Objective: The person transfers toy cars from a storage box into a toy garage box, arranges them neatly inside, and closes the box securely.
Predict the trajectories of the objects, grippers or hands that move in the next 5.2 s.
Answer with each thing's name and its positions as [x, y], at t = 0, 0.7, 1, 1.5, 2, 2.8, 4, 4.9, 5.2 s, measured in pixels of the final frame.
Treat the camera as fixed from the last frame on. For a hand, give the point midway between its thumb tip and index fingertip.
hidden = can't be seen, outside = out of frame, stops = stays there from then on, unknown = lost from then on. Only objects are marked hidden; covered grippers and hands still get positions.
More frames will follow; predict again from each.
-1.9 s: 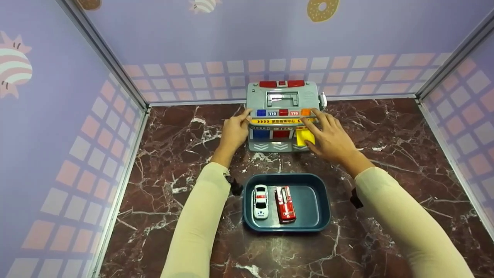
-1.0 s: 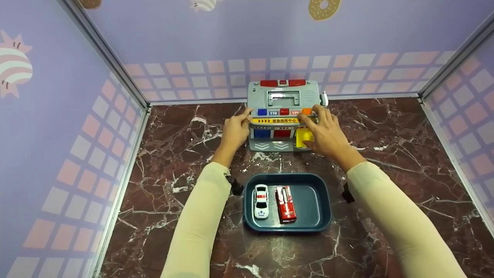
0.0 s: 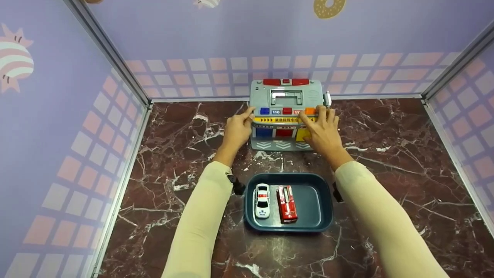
right hand: [299, 121] [299, 120] [299, 120] [298, 120] [299, 120] [299, 120] [304, 126] [292, 122] [287, 122]

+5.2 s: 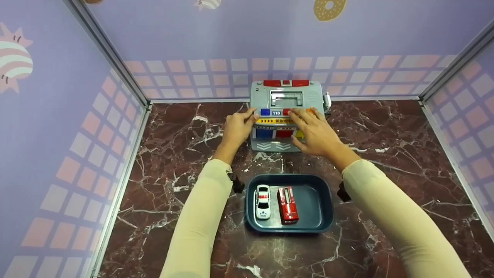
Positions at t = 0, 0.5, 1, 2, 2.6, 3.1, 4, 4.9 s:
right hand: [288, 122] [286, 122] [286, 122] [285, 124] [283, 127] [286, 138] [287, 165] [283, 194]

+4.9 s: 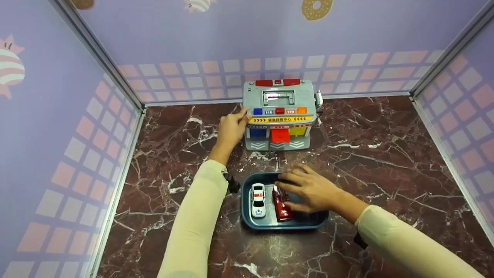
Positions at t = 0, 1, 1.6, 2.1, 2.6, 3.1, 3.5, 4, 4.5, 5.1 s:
red toy fire truck: [282, 203] [282, 203] [282, 203] [283, 202] [285, 199] [286, 189] [290, 177] [296, 165] [301, 157] [301, 152]
right hand: [277, 191] [276, 202] [275, 205] [276, 204] [278, 201] [281, 190] [285, 178] [292, 166] [297, 156] [298, 151]

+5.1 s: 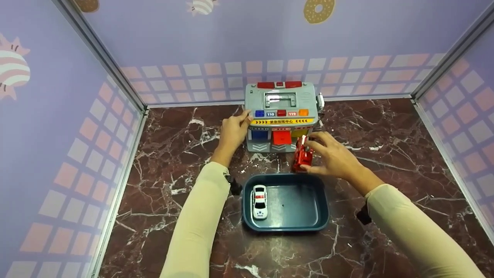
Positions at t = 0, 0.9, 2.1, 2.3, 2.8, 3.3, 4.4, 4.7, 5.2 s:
red toy fire truck: [303, 154] [295, 155] [285, 157] [284, 158] stops
right hand: [299, 153] [291, 153] [284, 155] [281, 156] stops

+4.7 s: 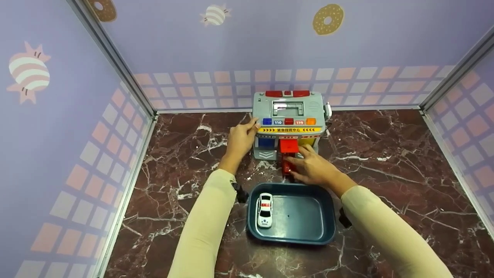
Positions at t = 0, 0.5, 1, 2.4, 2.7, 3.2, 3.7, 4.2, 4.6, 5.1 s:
right hand: [284, 164] [285, 162] [284, 161] [285, 164] [285, 164] [287, 161] [288, 159] [287, 157] stops

